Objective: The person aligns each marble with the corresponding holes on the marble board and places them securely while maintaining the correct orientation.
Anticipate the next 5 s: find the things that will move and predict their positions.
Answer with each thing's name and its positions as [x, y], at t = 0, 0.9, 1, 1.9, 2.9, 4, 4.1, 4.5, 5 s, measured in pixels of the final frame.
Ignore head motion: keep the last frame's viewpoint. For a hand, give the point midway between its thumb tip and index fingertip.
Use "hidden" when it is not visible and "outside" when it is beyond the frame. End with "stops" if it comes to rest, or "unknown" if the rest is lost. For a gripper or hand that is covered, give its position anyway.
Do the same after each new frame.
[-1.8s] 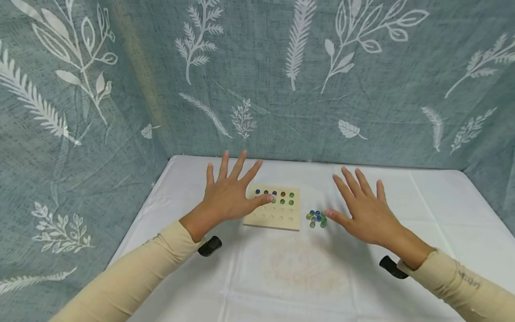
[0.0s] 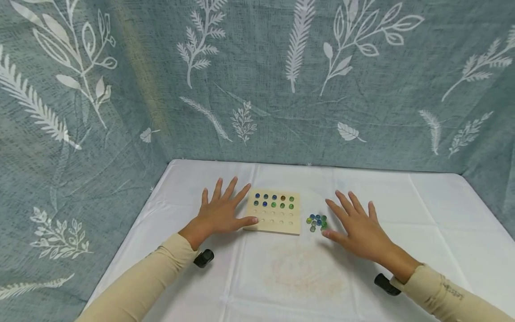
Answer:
green glass marble: [323, 228] [323, 228] [323, 228] [322, 227] [315, 213] [295, 210] [294, 210] [287, 211] [283, 209]
right hand: [312, 214] [315, 227] [314, 227] [310, 227] [302, 211] [282, 209] [281, 209] [274, 210] [269, 207]

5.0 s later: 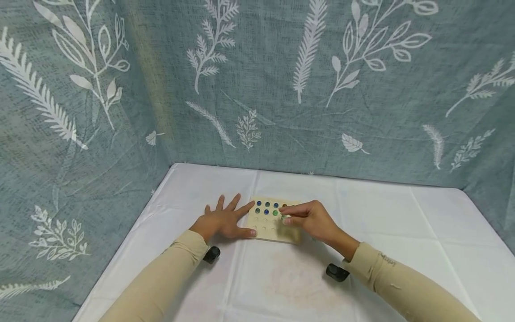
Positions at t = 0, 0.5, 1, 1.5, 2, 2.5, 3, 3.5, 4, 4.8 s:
green glass marble: [284, 217] [276, 215] [273, 215] [266, 214] [262, 213] [258, 210] [256, 212] [256, 216] stops
right hand: [271, 215] [264, 212] [260, 212] [255, 212] [250, 211] [247, 210] [244, 212] [243, 214] [242, 217] [268, 212]

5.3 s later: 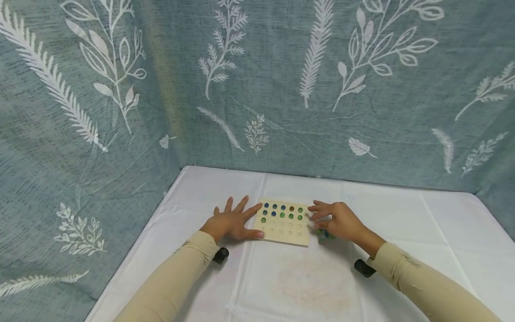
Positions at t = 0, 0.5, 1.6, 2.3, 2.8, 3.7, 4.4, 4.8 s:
pale green glass marble: hidden hidden [318, 235] [314, 226] [311, 222] [300, 217] [287, 216] [284, 215]
right hand: [300, 221] [309, 236] [305, 235] [300, 225] [297, 220] [286, 216] [273, 214] [270, 213]

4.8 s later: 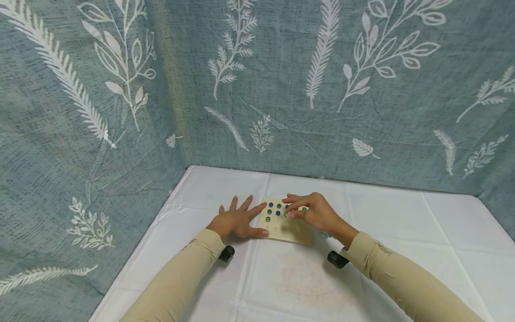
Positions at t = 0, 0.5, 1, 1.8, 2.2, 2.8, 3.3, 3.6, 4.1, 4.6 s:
pale green glass marble: [290, 213] [284, 212] [280, 212] [276, 212] [277, 212] [276, 212] [275, 214] [276, 215] stops
right hand: [275, 211] [272, 210] [268, 210] [265, 208] [265, 209] [265, 211] [265, 212] [265, 214] [264, 217] [264, 218]

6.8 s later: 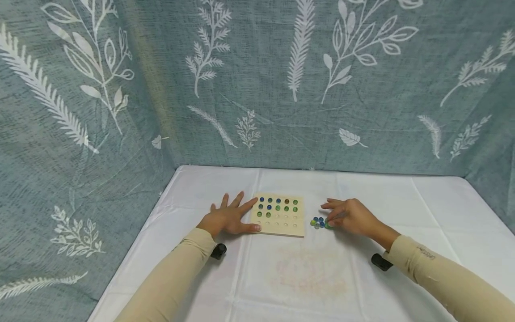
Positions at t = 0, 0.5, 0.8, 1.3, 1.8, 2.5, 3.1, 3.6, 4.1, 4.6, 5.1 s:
bright green glass marble: [327, 225] [327, 225] [327, 226] [326, 224] [321, 218] [306, 213] [292, 211] [285, 209] [279, 210] stops
right hand: [315, 221] [314, 224] [312, 225] [313, 223] [308, 217] [292, 211] [279, 208] [273, 207] [266, 209] [264, 212] [266, 207]

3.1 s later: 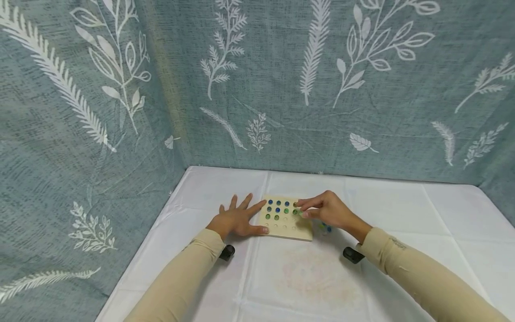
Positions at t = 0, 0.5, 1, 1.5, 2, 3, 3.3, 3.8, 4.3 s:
bright green glass marble: [302, 214] [294, 212] [288, 213] [285, 215] [286, 213] [284, 219] stops
right hand: [289, 211] [282, 210] [275, 212] [273, 214] [275, 209] [272, 217] [277, 214] [307, 213] [322, 219]

